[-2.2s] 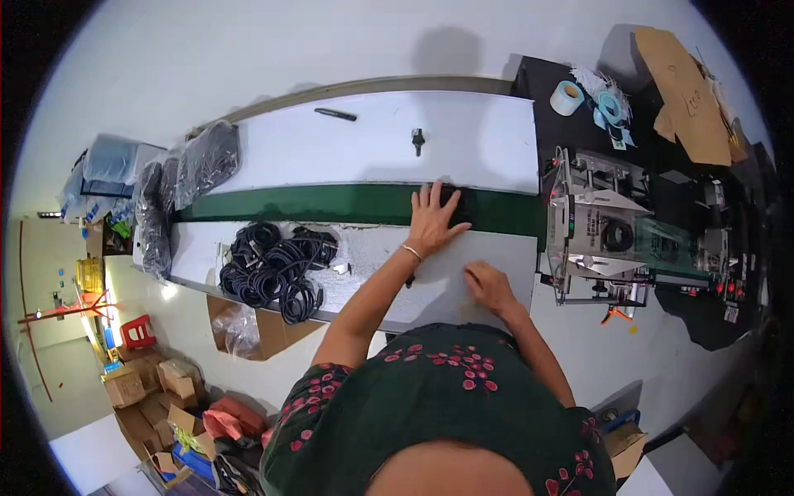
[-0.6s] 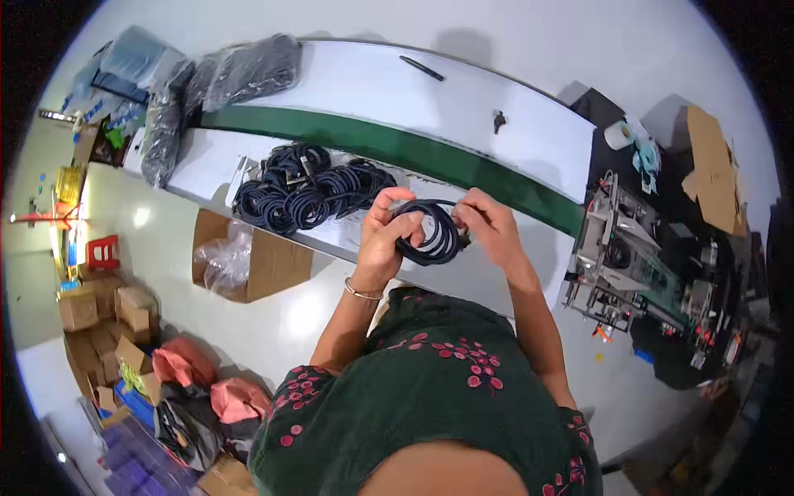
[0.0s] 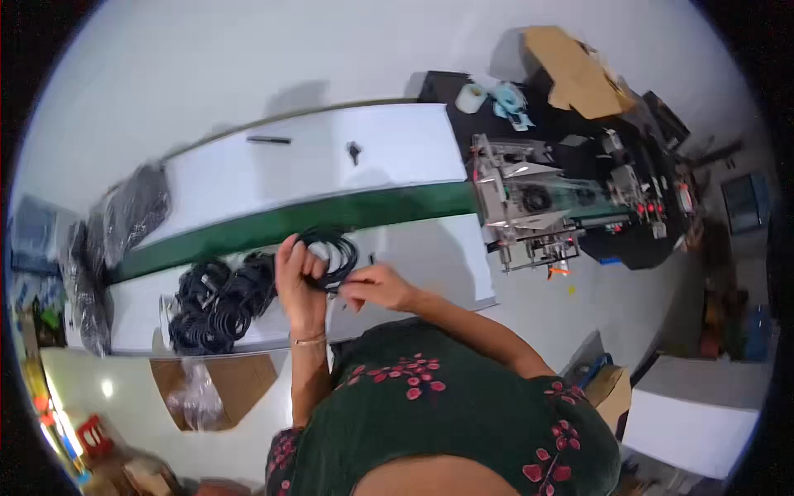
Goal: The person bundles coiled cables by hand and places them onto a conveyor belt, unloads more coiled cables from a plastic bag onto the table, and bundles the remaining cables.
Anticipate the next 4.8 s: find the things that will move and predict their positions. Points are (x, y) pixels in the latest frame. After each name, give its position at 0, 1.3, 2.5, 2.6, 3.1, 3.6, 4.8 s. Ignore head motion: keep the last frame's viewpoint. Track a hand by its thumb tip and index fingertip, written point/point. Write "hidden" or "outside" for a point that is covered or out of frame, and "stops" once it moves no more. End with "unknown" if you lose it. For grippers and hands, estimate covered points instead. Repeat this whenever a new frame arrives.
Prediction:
coiled black cable: (325, 258) (434, 207) (539, 194) stops
coiled black cable: hidden (268, 302) (207, 317) (211, 325) (251, 313) (341, 284) (366, 245)
left hand: (299, 245)/(296, 237) (400, 241)/(390, 212) (240, 323)/(214, 317) (234, 328)/(206, 322) (264, 314)/(248, 302) (324, 284)/(323, 265) (372, 247)/(361, 222)
right hand: (347, 291)/(350, 302) (393, 246)/(379, 238) (433, 255)/(433, 257) (435, 254)/(434, 257) (378, 259)/(369, 242) (349, 285)/(338, 273) (371, 275)/(362, 239)

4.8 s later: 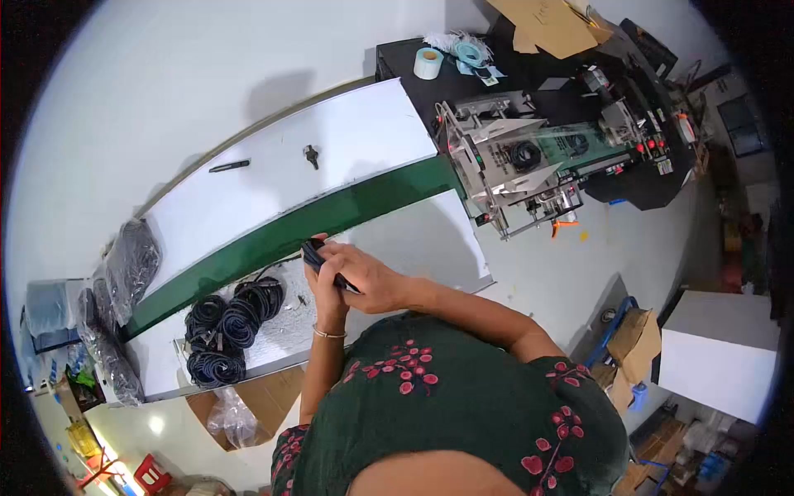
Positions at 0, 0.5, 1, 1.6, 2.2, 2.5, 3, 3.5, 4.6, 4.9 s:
coiled black cable: (325, 264) (339, 203) (513, 156) stops
coiled black cable: (239, 322) (239, 322) (239, 322) (232, 328) (326, 291) (336, 268) (357, 197) (517, 156) stops
coiled black cable: hidden hidden hidden hidden (263, 314) (263, 314) (263, 314) (260, 312) (331, 278) (341, 275)
left hand: (337, 260)/(322, 236) (359, 213)/(341, 185) (287, 280)/(271, 270) (243, 333)/(233, 333) (338, 288)/(309, 267) (350, 272)/(329, 240) (379, 212)/(366, 184) (294, 295)/(273, 287) (367, 302)/(355, 283) (365, 280)/(343, 247)
right hand: (341, 290)/(320, 259) (404, 269)/(397, 263) (398, 265)/(393, 261) (393, 261)/(388, 260) (327, 282)/(311, 269) (348, 266)/(334, 250) (419, 244)/(413, 243) (419, 238)/(414, 238) (355, 268)/(347, 264) (360, 269)/(347, 258)

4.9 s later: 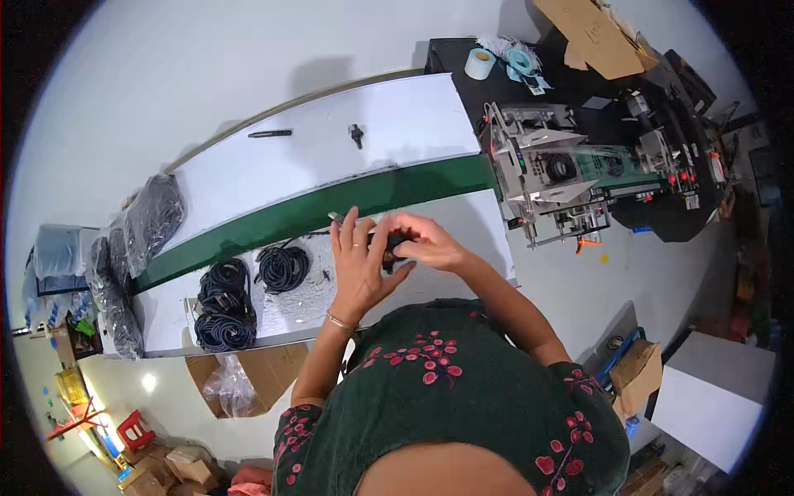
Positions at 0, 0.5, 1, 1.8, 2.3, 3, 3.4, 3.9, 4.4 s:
coiled black cable: (386, 248) (407, 257) (420, 234) (388, 172) (539, 165) stops
coiled black cable: (284, 268) (284, 268) (284, 268) (284, 268) (284, 268) (234, 285) (319, 251) (355, 246) (373, 232)
left hand: (400, 262)/(384, 225) (411, 262)/(388, 220) (429, 254)/(399, 208) (377, 196)/(371, 170) (363, 220)/(343, 198) (252, 284)/(235, 277) (353, 264)/(318, 254) (329, 243)/(335, 229) (352, 253)/(347, 227)
right hand: (396, 250)/(385, 237) (399, 256)/(387, 242) (417, 237)/(407, 219) (473, 229)/(468, 225) (471, 232)/(466, 229) (451, 218)/(446, 217) (333, 259)/(323, 241) (362, 239)/(351, 224) (380, 207)/(367, 197)

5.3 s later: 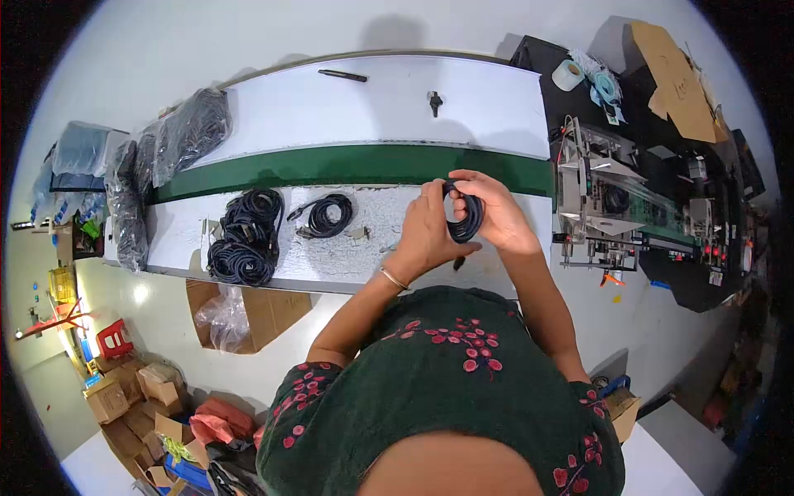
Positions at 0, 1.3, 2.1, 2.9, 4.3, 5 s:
coiled black cable: (459, 212) (465, 215) (473, 216) (615, 197) stops
coiled black cable: (329, 216) (329, 216) (329, 216) (329, 216) (443, 210) (471, 201)
left hand: (465, 233)/(454, 178) (470, 235)/(459, 191) (463, 224)/(474, 199) (459, 203)/(460, 179) (449, 211)/(445, 177) (486, 198)/(503, 176)
right hand: (462, 186)/(453, 175) (471, 205)/(466, 187) (482, 202)/(477, 191) (507, 213)/(501, 210) (455, 210)/(448, 187) (500, 193)/(490, 182)

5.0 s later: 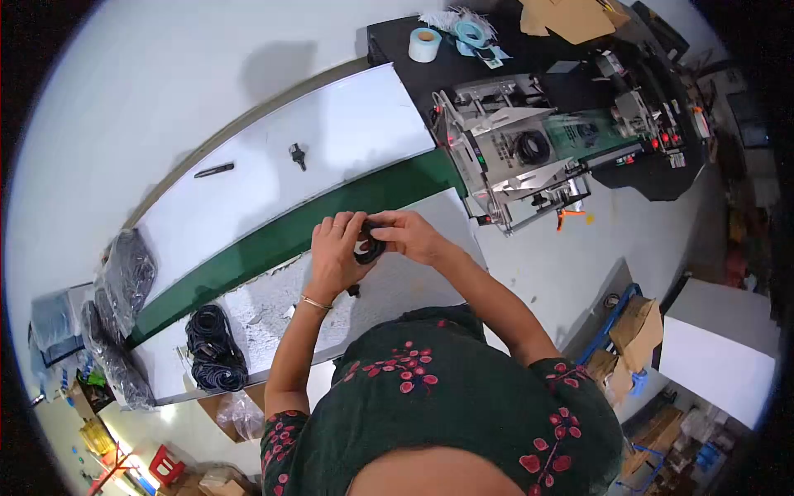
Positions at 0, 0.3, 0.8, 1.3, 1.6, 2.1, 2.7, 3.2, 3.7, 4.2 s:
coiled black cable: (365, 242) (349, 209) (524, 149) stops
coiled black cable: (207, 325) (207, 325) (207, 325) (206, 329) (206, 308) (313, 262) (314, 220) (355, 196) (415, 175) (511, 161)
left hand: (370, 240)/(372, 214) (349, 215)/(348, 190) (348, 251)/(332, 231) (201, 324)/(194, 331) (199, 313)/(197, 311) (343, 281)/(290, 252) (322, 228)/(315, 198) (387, 223)/(369, 195) (413, 189)/(411, 173) (391, 224)/(390, 204)
right hand: (380, 230)/(369, 220) (393, 218)/(386, 221) (414, 236)/(409, 235) (410, 236)/(407, 236) (410, 237)/(406, 237) (334, 253)/(324, 247) (383, 225)/(376, 223) (415, 233)/(409, 232) stops

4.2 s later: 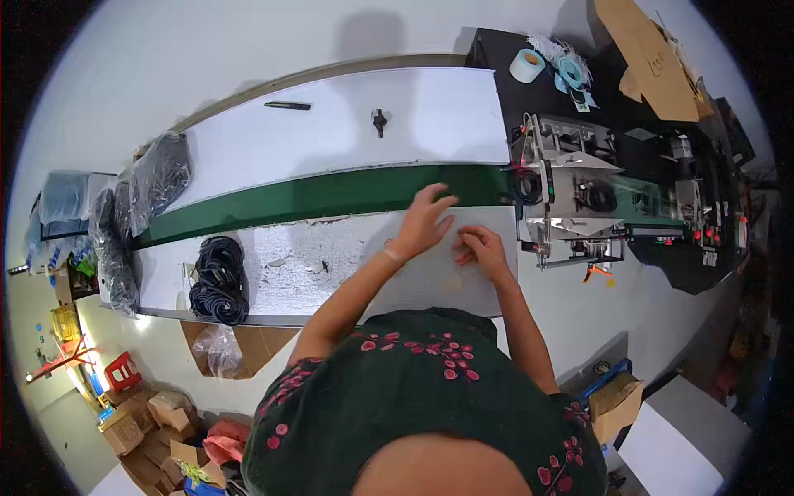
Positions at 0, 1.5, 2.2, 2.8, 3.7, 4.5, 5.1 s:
coiled black cable: (223, 305) (217, 313) (355, 256) (390, 184) (590, 198) stops
coiled black cable: hidden hidden (225, 305) (225, 305) (221, 305) (386, 266) (415, 265)
left hand: (449, 219)/(456, 199) (248, 300)/(240, 285) (379, 258)/(358, 212) (410, 199)/(405, 169) (239, 297)/(222, 301) (400, 276)/(396, 252) (412, 265)/(422, 238)
right hand: (466, 238)/(460, 234) (463, 231)/(457, 228) (366, 243)/(355, 230) (458, 228)/(451, 224) (460, 236)/(455, 234) (400, 257)/(393, 253) (422, 256)/(412, 248)

